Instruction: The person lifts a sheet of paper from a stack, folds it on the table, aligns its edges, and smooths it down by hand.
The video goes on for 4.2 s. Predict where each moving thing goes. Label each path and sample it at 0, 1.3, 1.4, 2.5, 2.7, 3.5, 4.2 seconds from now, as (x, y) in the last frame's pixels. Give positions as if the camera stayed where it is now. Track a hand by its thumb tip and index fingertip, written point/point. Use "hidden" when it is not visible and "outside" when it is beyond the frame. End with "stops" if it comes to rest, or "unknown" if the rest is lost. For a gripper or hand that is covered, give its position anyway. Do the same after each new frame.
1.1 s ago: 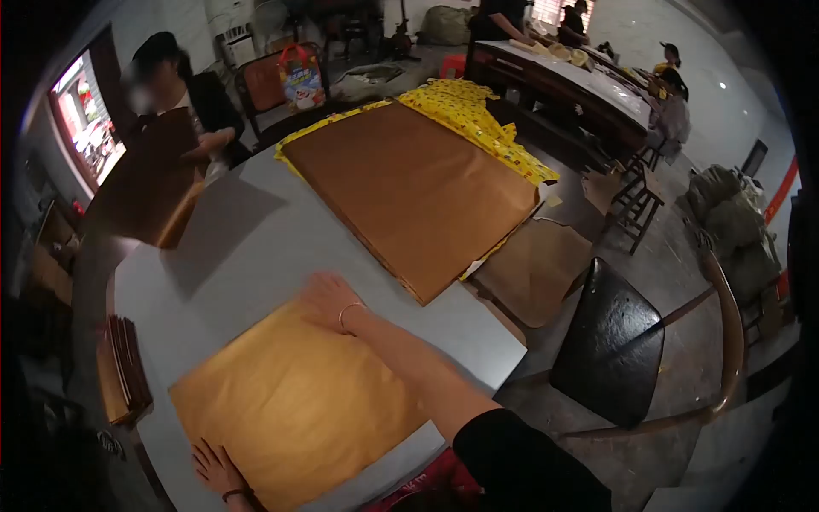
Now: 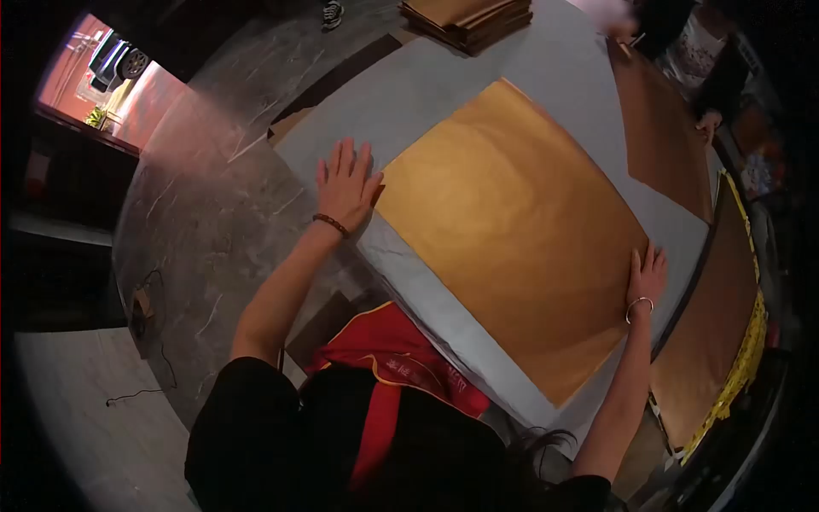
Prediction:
golden-brown paper sheet: (512, 230) (512, 230) (512, 230) (519, 253) (525, 256) (512, 243) (578, 174)
left hand: (381, 178)/(370, 148) (513, 101)/(509, 79) (511, 97)/(510, 82) (511, 94)/(513, 87) (528, 100)/(526, 94) (518, 91)/(512, 90) outside

